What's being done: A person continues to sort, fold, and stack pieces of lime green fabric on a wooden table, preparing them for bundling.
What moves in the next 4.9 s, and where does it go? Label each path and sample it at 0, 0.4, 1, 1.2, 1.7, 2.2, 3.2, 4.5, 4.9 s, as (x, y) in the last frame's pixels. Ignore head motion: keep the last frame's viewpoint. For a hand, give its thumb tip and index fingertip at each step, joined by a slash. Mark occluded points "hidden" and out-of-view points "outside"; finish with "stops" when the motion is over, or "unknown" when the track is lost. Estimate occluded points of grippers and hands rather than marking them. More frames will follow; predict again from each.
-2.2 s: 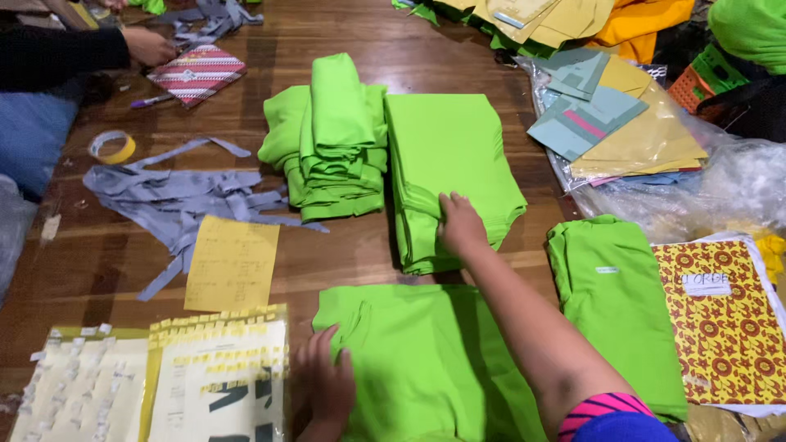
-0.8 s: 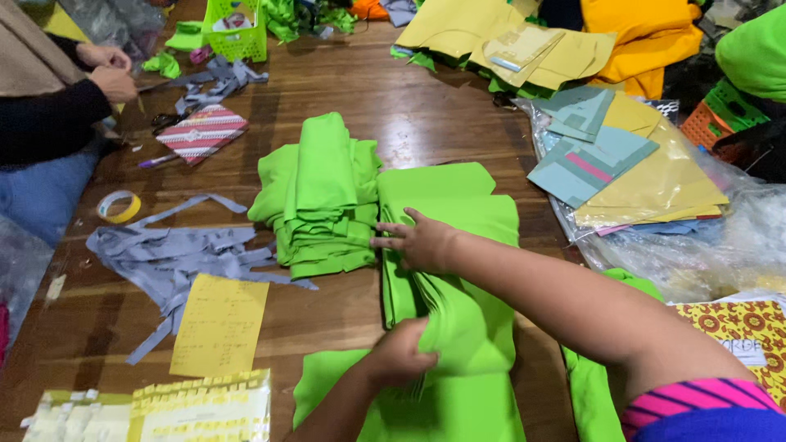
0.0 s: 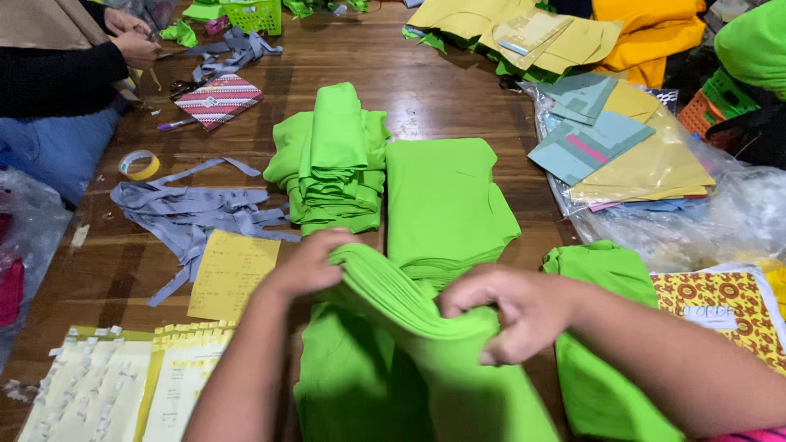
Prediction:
stack of lime green fabric panels: (436, 350) (364, 351) (382, 413) (404, 428) (415, 438) (399, 368) (435, 420) (425, 391) (419, 367)
thin stack of lime green fabric: (350, 381) (350, 381) (350, 381) (350, 381) (350, 381) (350, 381) (350, 381) (329, 330) (316, 302)
left hand: (344, 273)/(368, 262) (342, 287)/(395, 220) (367, 369)/(389, 344) (419, 368)/(438, 357) (373, 387)/(411, 360) outside (391, 385)/(389, 351) (344, 390)/(325, 382) (322, 353)/(308, 346)
right hand: (484, 364)/(472, 336) (317, 360)/(314, 307) outside outside outside/(481, 427) (456, 280)/(418, 269) outside (492, 400)/(518, 382) (489, 377)/(511, 361)

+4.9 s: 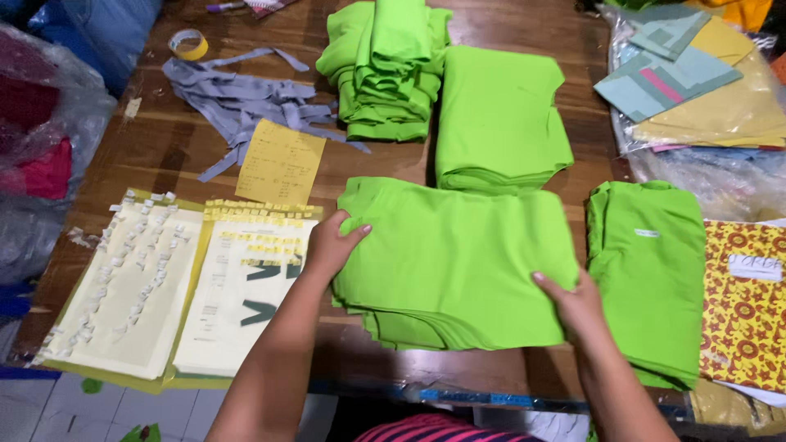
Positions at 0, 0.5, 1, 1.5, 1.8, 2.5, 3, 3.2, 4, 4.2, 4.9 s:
small yellow sticker: hidden hidden hidden hidden hidden (371, 255) (383, 248) (385, 249) (392, 239) (467, 180) hidden
left hand: (370, 234)/(355, 229) (373, 237)/(359, 228) (307, 343)/(310, 319) (285, 355)/(292, 343) (286, 353)/(291, 341) (347, 284)/(350, 275) (367, 290)/(366, 283) (368, 291)/(366, 283) (365, 285)/(355, 286) (358, 280)/(364, 263) (386, 282)/(353, 234)
right hand: (528, 278)/(549, 270) (425, 280)/(442, 252) (314, 253)/(306, 244) (302, 234)/(295, 226) (302, 234)/(300, 232) (376, 288)/(376, 259) (379, 280)/(390, 254) (386, 277)/(394, 254) (394, 265)/(404, 243) (458, 211)/(469, 185) (391, 264)/(395, 262)

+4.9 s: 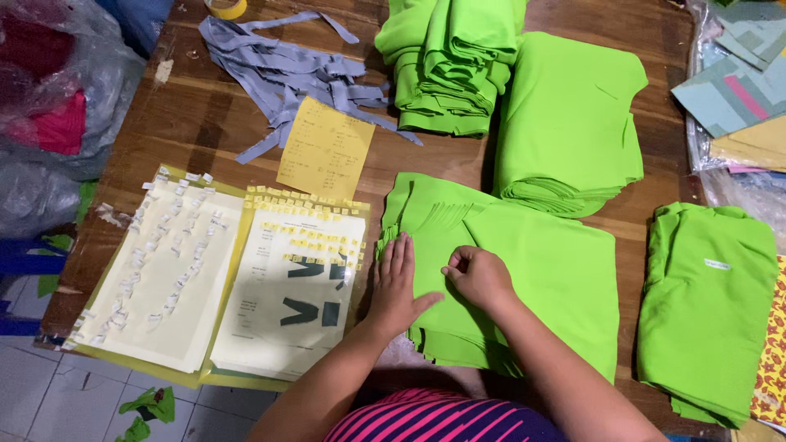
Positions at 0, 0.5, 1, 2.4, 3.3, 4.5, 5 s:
left hand: (444, 301)/(411, 245) (417, 258)/(416, 253) (431, 264)/(433, 259) (434, 257)/(439, 251) (420, 263)/(408, 244) (406, 273)/(406, 245) (407, 273)/(408, 247)
right hand: (447, 278)/(451, 277) (433, 269)/(431, 261) (441, 262)/(447, 257) (453, 262)/(453, 259) (440, 211)/(431, 200) (357, 218)/(349, 217) (351, 224)/(348, 222)

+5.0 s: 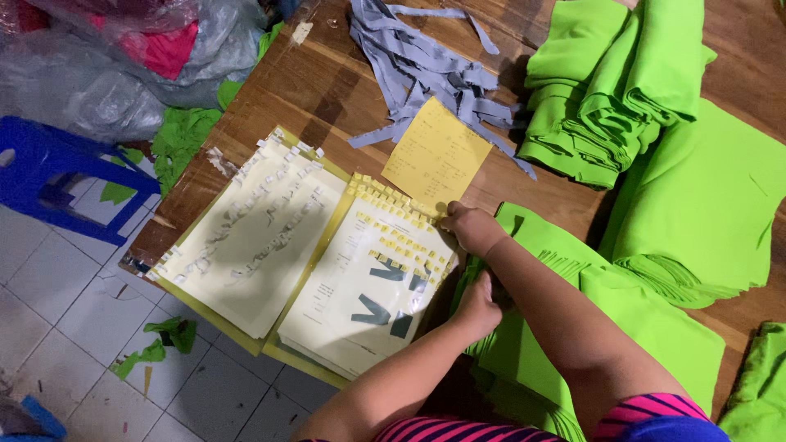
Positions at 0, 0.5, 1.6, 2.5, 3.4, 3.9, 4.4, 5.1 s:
stack of lime green fabric panels: (596, 350) (597, 350) (604, 363) (616, 368) (595, 357) (597, 348) stops
small yellow sticker: hidden hidden hidden hidden hidden (450, 215) (440, 209) (509, 234)
left hand: (493, 307)/(498, 280) (517, 304)/(505, 284) (524, 309)/(525, 306) (518, 298)/(524, 295) (508, 306)/(503, 295) (494, 312)/(495, 314) (496, 299)/(502, 308) (505, 305)/(503, 294)
right hand: (444, 237)/(442, 234) (479, 228)/(477, 225) (519, 321)/(529, 309) (575, 329)/(579, 326) (527, 254)/(524, 244) (448, 223)/(452, 212) (439, 218)/(445, 211) (510, 243)/(508, 239)

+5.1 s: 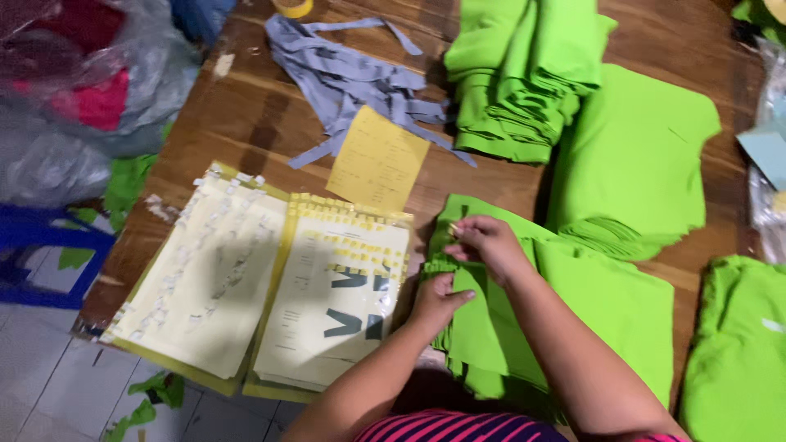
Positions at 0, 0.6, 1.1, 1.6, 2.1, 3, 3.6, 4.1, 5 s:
stack of lime green fabric panels: (553, 319) (561, 333) (567, 337) (572, 337) (570, 337) (571, 336) (563, 335) stops
small yellow sticker: (453, 228) (490, 292) (485, 292) hidden hidden hidden hidden hidden hidden
left hand: (466, 297)/(463, 286) (476, 292)/(469, 282) (480, 300)/(483, 295) (475, 304)/(478, 308) (500, 326)/(493, 331) (474, 287)/(477, 287) (471, 285)/(469, 282) (479, 292)/(476, 287) (475, 293)/(469, 278)
right hand: (455, 237)/(454, 233) (497, 302)/(494, 299) (491, 304)/(491, 304) (505, 311)/(503, 314) (495, 309)/(496, 301) (512, 305)/(517, 304) (511, 290)/(509, 283) (474, 290)/(473, 291) (494, 289)/(494, 288)

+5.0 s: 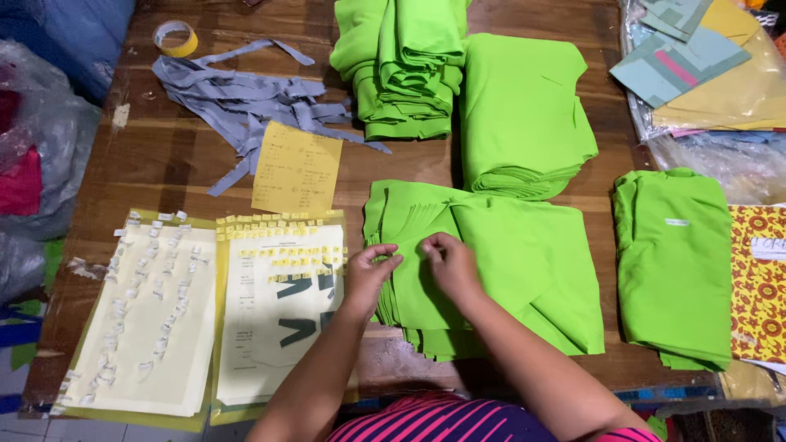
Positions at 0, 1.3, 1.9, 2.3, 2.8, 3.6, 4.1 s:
stack of lime green fabric panels: (488, 277) (488, 279) (490, 279) (491, 277) (490, 279) (476, 276) (466, 262)
left hand: (402, 263)/(395, 251) (398, 267)/(388, 255) (401, 266)/(407, 259) (398, 266)/(404, 258) (390, 266)/(379, 247) (438, 305)/(419, 262) (431, 308)/(421, 282)
right hand: (423, 255)/(422, 255) (438, 265)/(443, 263) (415, 273)/(417, 268) (419, 266)/(416, 263) (466, 252)/(459, 249) (432, 207)/(430, 205) (335, 216)/(319, 213)

